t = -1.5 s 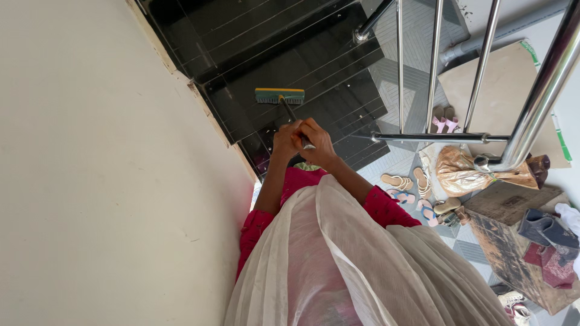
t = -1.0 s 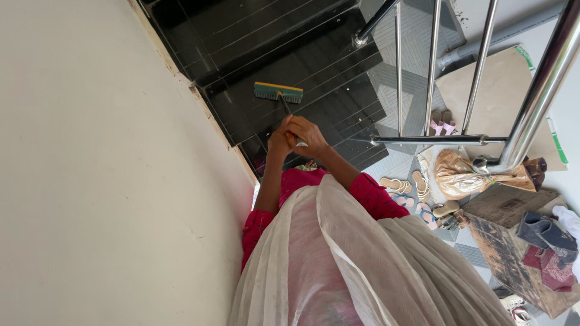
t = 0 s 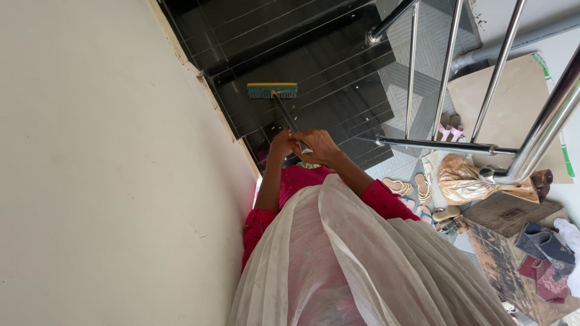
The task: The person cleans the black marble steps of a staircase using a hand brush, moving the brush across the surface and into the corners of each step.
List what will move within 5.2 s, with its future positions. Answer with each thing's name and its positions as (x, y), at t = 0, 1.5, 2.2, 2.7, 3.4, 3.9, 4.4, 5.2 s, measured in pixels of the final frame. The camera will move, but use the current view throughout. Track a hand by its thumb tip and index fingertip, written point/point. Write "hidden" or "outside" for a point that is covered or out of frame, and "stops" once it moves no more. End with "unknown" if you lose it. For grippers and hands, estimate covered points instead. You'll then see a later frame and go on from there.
green and yellow scrub brush with gray handle: (275, 96) (273, 62) (327, 35) (360, 26) (377, 59) (393, 79) (392, 120) (297, 90)
left hand: (298, 140)/(293, 128) (283, 141)/(279, 138) (284, 141)/(279, 138) (285, 141)/(281, 138) (287, 145)/(283, 141) (288, 147)/(285, 143) (291, 147)/(287, 143) (292, 142)/(290, 138)
right hand: (293, 147)/(290, 139) (313, 118)/(308, 112) (380, 48)/(379, 42) (393, 59)/(394, 54) (401, 113)/(403, 105) (417, 114)/(417, 110) (437, 131)/(434, 132) (339, 135)/(335, 128)

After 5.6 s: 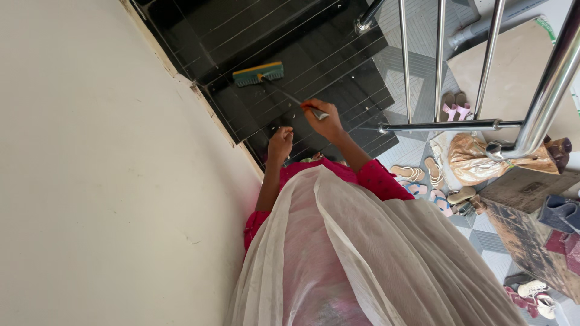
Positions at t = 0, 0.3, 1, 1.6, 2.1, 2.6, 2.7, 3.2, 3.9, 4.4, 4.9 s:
green and yellow scrub brush with gray handle: (262, 79) (268, 81) (260, 70) (240, 91) (251, 116) (246, 109) (251, 104) (238, 85) (241, 82) (301, 44) (344, 21)
left hand: (290, 133)/(291, 129) (271, 108)/(277, 107) (273, 108)/(280, 107) (266, 106)/(274, 105) (263, 104)/(272, 101) (256, 104)/(265, 102) (239, 106)/(248, 101) (234, 114)/(244, 109) (240, 114)/(250, 110) (241, 117)/(250, 113) (244, 123)/(252, 120)
right hand: (307, 111)/(303, 106) (296, 132)/(294, 125) (287, 129)/(283, 114) (291, 130)/(287, 126) (298, 156)/(300, 156) (280, 147)/(279, 145) (274, 142)/(275, 139) (285, 131)/(282, 127) (289, 110)/(285, 105) (378, 52)/(373, 50) (415, 25)/(416, 24)

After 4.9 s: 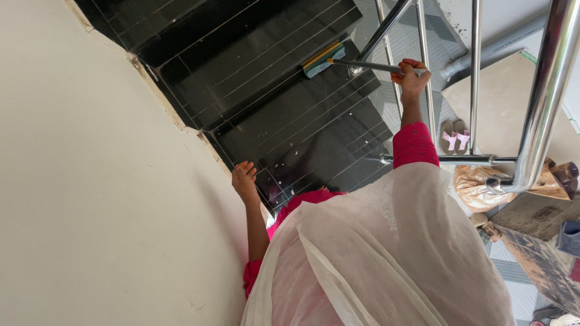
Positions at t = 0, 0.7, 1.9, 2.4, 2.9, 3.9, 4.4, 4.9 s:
green and yellow scrub brush with gray handle: (333, 61) (354, 55) (259, 159) (350, 97) (352, 100) (278, 147) (274, 148) (258, 149)
left hand: (238, 167)/(246, 163) (241, 165)/(250, 162) (247, 164)/(257, 160) (248, 165)/(257, 161) (251, 163)/(259, 160) (253, 161)/(262, 158) (256, 159)/(266, 157) (258, 159)/(267, 156)
right hand: (404, 62)/(405, 60) (397, 80)/(396, 79) (282, 201)/(281, 196) (355, 134)/(356, 132) (342, 141)/(346, 140) (297, 180)/(300, 185) (275, 190)/(284, 192) (285, 208)/(283, 203)

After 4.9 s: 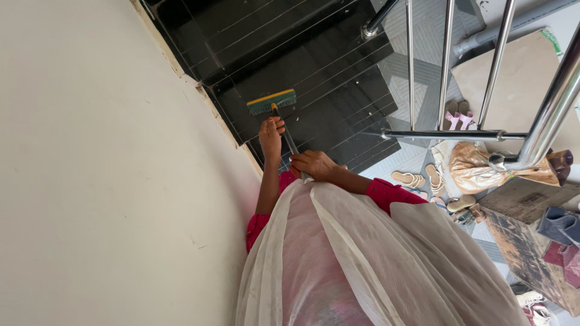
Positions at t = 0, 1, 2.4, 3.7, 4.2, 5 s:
green and yellow scrub brush with gray handle: (274, 107) (265, 96) (242, 86) (276, 99) (278, 76) (312, 64)
left hand: (270, 119)/(279, 119) (268, 119)/(277, 120) (267, 120)/(274, 116) (271, 124)/(276, 122) (271, 129)/(277, 125) (289, 123)/(295, 122)
right hand: (295, 168)/(294, 163) (298, 148)/(298, 145) (278, 133)/(275, 126) (287, 142)/(284, 136) (290, 135)/(288, 127) (311, 119)/(313, 107)

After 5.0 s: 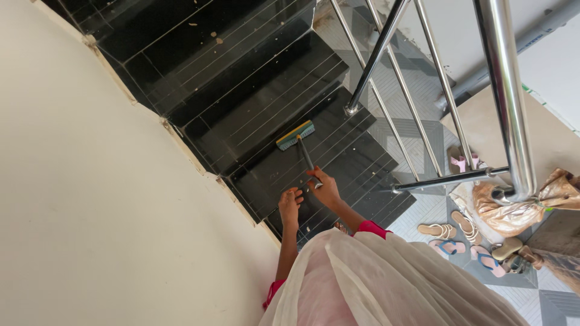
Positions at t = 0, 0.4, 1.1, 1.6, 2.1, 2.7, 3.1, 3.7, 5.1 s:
green and yellow scrub brush with gray handle: (299, 139) (306, 166) (299, 136) (297, 137) (307, 165) (321, 123) (309, 157) (319, 145) (308, 130)
left hand: (291, 191)/(297, 188) (312, 183)/(316, 176) (308, 196)/(307, 189) (302, 197)/(302, 188) (306, 198)/(307, 189) (306, 195)/(307, 188) (305, 198)/(306, 190) (305, 197)/(307, 190) (320, 199)/(316, 192)
right hand: (310, 182)/(309, 172) (313, 194)/(313, 182) (310, 192)/(307, 183) (307, 195)/(307, 184) (319, 207)/(320, 197) (313, 170)/(318, 163) (311, 205)/(313, 196) (316, 189)/(318, 180) (308, 189)/(308, 178)

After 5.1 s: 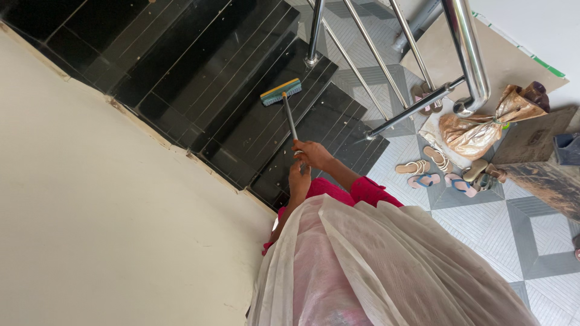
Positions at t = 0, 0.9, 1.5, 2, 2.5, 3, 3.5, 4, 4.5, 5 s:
green and yellow scrub brush with gray handle: (285, 96) (277, 98) (276, 127) (283, 107) (278, 129) (278, 126) (277, 111) (274, 130) (276, 134) (276, 101)
left hand: (309, 164)/(304, 158) (302, 165)/(291, 158) (299, 163)/(289, 157) (300, 165)/(290, 158) (303, 160)/(289, 150) (300, 158)/(290, 149) (303, 163)/(293, 154) (302, 164)/(294, 157) (301, 158)/(290, 151) (299, 157)/(288, 148)
right hand: (296, 157)/(293, 145) (292, 152)/(291, 143) (294, 167)/(291, 157) (302, 160)/(301, 148) (282, 169)/(280, 159) (277, 163)/(278, 158) (300, 159)/(294, 151) (288, 150)/(286, 143) (279, 166)/(277, 160) (299, 154)/(295, 147)

